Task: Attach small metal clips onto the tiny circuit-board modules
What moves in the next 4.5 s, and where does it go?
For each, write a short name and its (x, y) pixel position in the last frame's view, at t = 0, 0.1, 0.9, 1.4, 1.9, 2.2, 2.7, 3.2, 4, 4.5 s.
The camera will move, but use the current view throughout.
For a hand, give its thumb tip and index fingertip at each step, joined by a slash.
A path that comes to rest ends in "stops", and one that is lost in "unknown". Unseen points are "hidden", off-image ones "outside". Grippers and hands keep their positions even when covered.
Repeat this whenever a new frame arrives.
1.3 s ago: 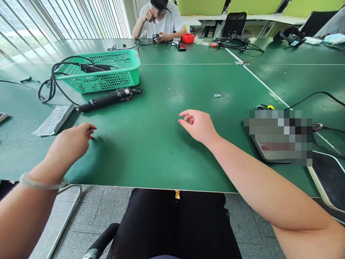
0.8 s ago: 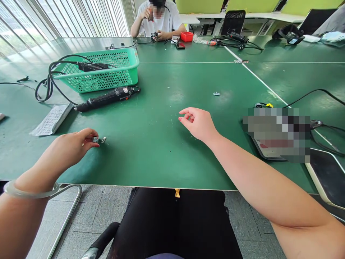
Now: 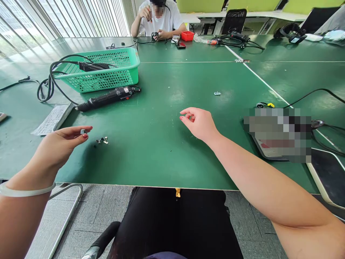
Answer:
tiny blue circuit-board module: (84, 132) (86, 131) (162, 102) (168, 114) (174, 119) (174, 121) (177, 117) stops
left hand: (91, 135)/(91, 129) (94, 134)/(96, 129) (166, 100)/(167, 98) (168, 112)/(171, 108) (174, 115)/(179, 115) (175, 116)/(181, 116) (181, 123)/(183, 111) (181, 123)/(181, 109) (180, 125)/(183, 110) (179, 126)/(183, 110)
right hand: (182, 117)/(181, 116) (182, 118)/(180, 116) (179, 124)/(176, 118) (177, 124)/(175, 127) (181, 118)/(179, 120) (180, 120)/(177, 121) (181, 118)/(179, 118) (183, 116)/(180, 118) (183, 116)/(182, 123) (181, 117)/(183, 124)

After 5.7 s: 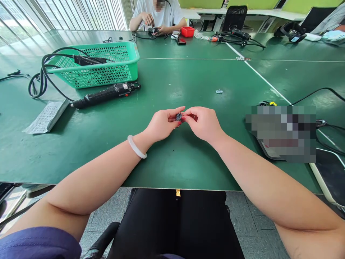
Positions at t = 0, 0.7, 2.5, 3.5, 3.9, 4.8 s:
tiny blue circuit-board module: (178, 117) (179, 117) (169, 108) (169, 114) (172, 115) (178, 115)
tiny metal clip: (173, 128) (173, 128) (173, 128) (173, 125) (178, 121) (180, 112)
left hand: (183, 124)/(185, 108) (181, 124)/(185, 108) (170, 108)/(171, 102) (168, 114)/(170, 109) (170, 114)/(172, 111) (181, 118)/(180, 112)

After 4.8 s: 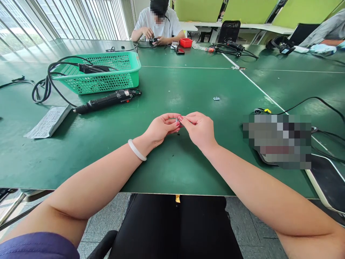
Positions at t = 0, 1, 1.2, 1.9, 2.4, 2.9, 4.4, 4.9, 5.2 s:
tiny blue circuit-board module: (178, 121) (169, 115) (170, 117) (171, 118) (176, 121) (179, 131) (176, 121) stops
left hand: (181, 124)/(180, 118) (165, 116)/(168, 110) (167, 116)/(169, 112) (169, 118)/(171, 113) (174, 121)/(180, 117) (179, 131)/(185, 128) (174, 121)/(174, 118) (178, 123)/(176, 120) (178, 123)/(177, 120)
right hand: (181, 118)/(178, 123) (173, 127)/(171, 130) (176, 127)/(174, 130) (177, 125)/(176, 129) (186, 118)/(185, 123) (185, 124)/(180, 131) (182, 122)/(182, 125) stops

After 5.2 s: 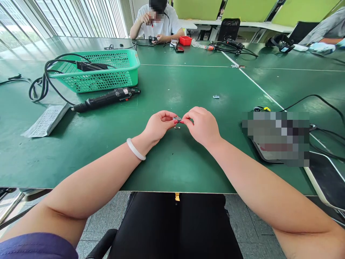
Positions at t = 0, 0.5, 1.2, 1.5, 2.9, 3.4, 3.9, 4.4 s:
left hand: (178, 121)/(176, 118) (179, 123)/(176, 119) (176, 121)/(175, 117) (176, 121)/(176, 117) (174, 131)/(173, 131) (172, 128)/(172, 132) (170, 126)/(172, 130) (172, 120)/(178, 120)
right hand: (183, 119)/(183, 123) (183, 117)/(183, 124) (185, 116)/(178, 118) (180, 121)/(177, 120) (184, 123)/(184, 123) (184, 126)/(183, 126) (181, 128)/(182, 128) (180, 128)/(180, 128)

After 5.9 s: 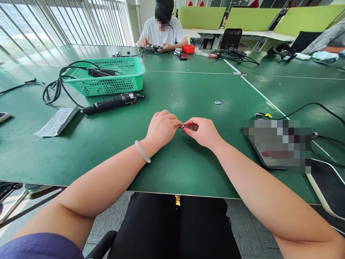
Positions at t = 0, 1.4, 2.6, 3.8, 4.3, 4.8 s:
tiny blue circuit-board module: (183, 127) (181, 126) (181, 127) (169, 125) (99, 134) (102, 139)
left hand: (179, 124)/(182, 127) (181, 129)/(179, 125) (181, 129)/(178, 127) (172, 128)/(175, 124) (101, 137)/(105, 134) (103, 138)/(100, 135)

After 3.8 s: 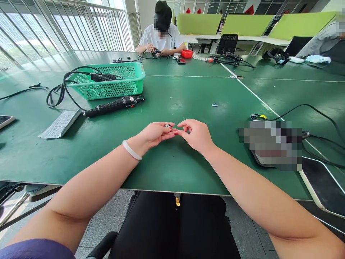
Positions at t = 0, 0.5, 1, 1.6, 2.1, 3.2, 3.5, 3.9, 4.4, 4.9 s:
tiny blue circuit-board module: (168, 126) (101, 135) (103, 140) (105, 140) (102, 135) (175, 124) (175, 125) (180, 128) stops
small oblong metal clip: hidden hidden (108, 141) (153, 139) (186, 138) stops
left hand: (171, 129)/(174, 125) (103, 138)/(106, 135) (105, 139)/(101, 136) (105, 143)/(108, 139) (105, 137)/(108, 135) (173, 120)/(179, 120) (173, 123)/(178, 122) (180, 129)/(184, 126) (183, 132)/(187, 125) (185, 132)/(185, 123)
right hand: (176, 131)/(178, 129) (179, 129)/(179, 126) (181, 127)/(180, 125) (183, 126)/(181, 126) (183, 126)/(180, 126) (185, 134)/(184, 136) (184, 137)/(184, 138) (185, 126)/(183, 129) stops

